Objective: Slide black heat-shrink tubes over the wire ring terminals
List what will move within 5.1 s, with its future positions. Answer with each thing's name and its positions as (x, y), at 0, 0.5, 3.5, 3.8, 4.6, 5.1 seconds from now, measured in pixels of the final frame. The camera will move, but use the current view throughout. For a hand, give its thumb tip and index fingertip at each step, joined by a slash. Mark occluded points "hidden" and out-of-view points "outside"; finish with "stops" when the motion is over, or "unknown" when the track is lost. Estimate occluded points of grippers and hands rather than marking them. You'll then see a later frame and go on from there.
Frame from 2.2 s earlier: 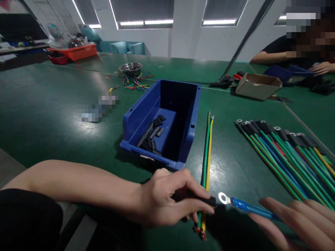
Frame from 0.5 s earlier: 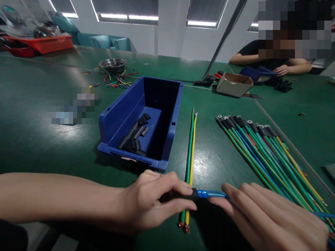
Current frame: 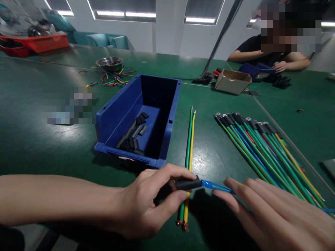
blue wire with ring terminal: (246, 194) (242, 195) (253, 199) (254, 202) (254, 201) (252, 193)
black heat-shrink tube: (188, 184) (187, 186) (203, 196) (207, 202) (203, 200) (196, 196)
left hand: (183, 195)/(193, 178) (181, 191)/(195, 181) (194, 204)/(190, 191) (198, 214)/(188, 202) (187, 203)/(186, 209) (177, 197)/(176, 207)
right hand: (224, 191)/(226, 188) (226, 194)/(226, 187) (227, 200)/(213, 186) unknown

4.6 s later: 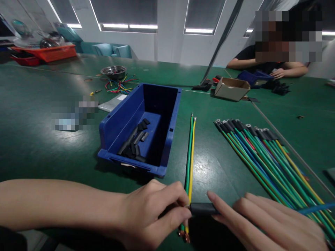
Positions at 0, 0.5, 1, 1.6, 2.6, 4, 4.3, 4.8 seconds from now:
blue wire with ring terminal: (254, 210) (252, 202) (261, 194) (273, 197) (264, 200) (249, 195) (242, 195) (249, 194)
black heat-shrink tube: (204, 208) (197, 205) (201, 183) (198, 189) (195, 192) (191, 192) stops
left hand: (188, 211)/(187, 218) (178, 205)/(177, 216) (184, 198)/(182, 213) (186, 187)/(176, 218) (185, 189)/(174, 215) (179, 187)/(176, 207) (180, 188)/(176, 209) (182, 187)/(176, 210)

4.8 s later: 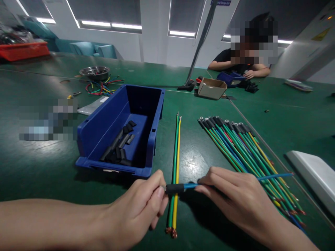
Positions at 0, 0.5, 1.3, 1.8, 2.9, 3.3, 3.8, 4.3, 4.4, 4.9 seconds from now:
blue wire with ring terminal: (225, 183) (221, 179) (226, 178) (228, 183) (246, 151) (256, 151) (240, 144) hidden hidden hidden
black heat-shrink tube: (175, 188) (177, 186) (181, 182) (176, 186) (202, 131) (219, 120) (219, 122) hidden hidden hidden
left hand: (166, 186)/(163, 208) (166, 184)/(164, 208) (168, 186)/(164, 215) (164, 185)/(159, 214) (182, 241)/(184, 215) (174, 244)/(184, 187) (172, 243)/(182, 188) (176, 245)/(181, 190) (179, 246)/(181, 193) (175, 242)/(181, 191)
right hand: (201, 187)/(205, 190) (205, 185)/(216, 185) (220, 173)/(223, 179) (209, 182)/(214, 187) (235, 146)/(236, 150) (240, 141)/(241, 137) (237, 146)/(238, 135) (241, 152)/(232, 140) (242, 155)/(232, 140) (240, 154)/(234, 141)

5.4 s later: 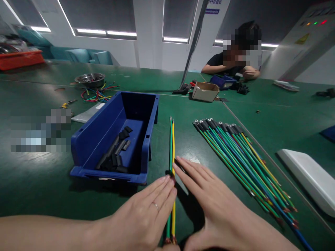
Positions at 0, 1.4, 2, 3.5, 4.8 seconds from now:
yellow-green wire with ring terminal: (174, 174) (182, 158) (183, 155) (92, 200) (93, 196)
left hand: (171, 243)/(176, 195) (172, 241)/(184, 193) outside/(181, 196) (135, 196)/(166, 197) (127, 187)/(157, 192)
right hand: outside/(177, 168) (178, 220)/(173, 170) (185, 195)/(177, 164) (193, 197)/(196, 189) (202, 192)/(201, 190)

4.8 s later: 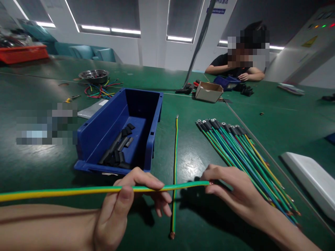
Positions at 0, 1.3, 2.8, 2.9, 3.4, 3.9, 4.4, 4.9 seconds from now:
yellow-green wire with ring terminal: (97, 190) (154, 197) (197, 221) (204, 221) (219, 241) (232, 228) (234, 219) (231, 197)
left hand: (132, 182)/(161, 189) (169, 200)/(170, 219) (151, 197)/(158, 220) (147, 189)/(155, 216) (172, 217)/(162, 245) (168, 195)/(160, 229) (168, 227)/(166, 241) (133, 183)/(134, 151)
right hand: (205, 191)/(204, 189) outside/(204, 246) (207, 238)/(196, 245) (206, 232)/(202, 245) (193, 228)/(188, 242) (198, 217)/(195, 221) (199, 206)/(208, 218) (203, 183)/(197, 182)

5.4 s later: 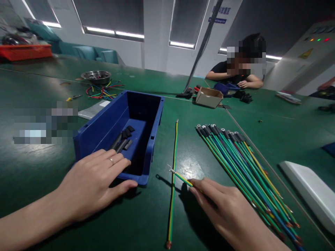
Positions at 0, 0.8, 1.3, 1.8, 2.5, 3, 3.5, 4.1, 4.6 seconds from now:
yellow-green wire with ring terminal: (230, 208) (235, 209) (238, 207) (250, 199) (253, 184) (252, 183) (252, 184) (251, 184) (253, 183)
black heat-shrink tube: hidden (124, 171) (133, 174) (148, 215) (175, 172) (177, 175) (177, 174) stops
left hand: (134, 183)/(129, 168) (125, 172)/(135, 173) (127, 180)/(137, 170) (137, 214)/(159, 211) (176, 172)/(178, 173) (180, 176)/(183, 176) (176, 174)/(181, 176) (177, 174)/(183, 172) (175, 173)/(183, 175)
right hand: (194, 194)/(189, 196) (195, 191)/(190, 185) (199, 192)/(193, 181) (210, 182)/(208, 172) (216, 174)/(219, 172) (215, 177)/(220, 177) (215, 179)/(221, 180) (210, 180)/(219, 183) (215, 178)/(222, 181)

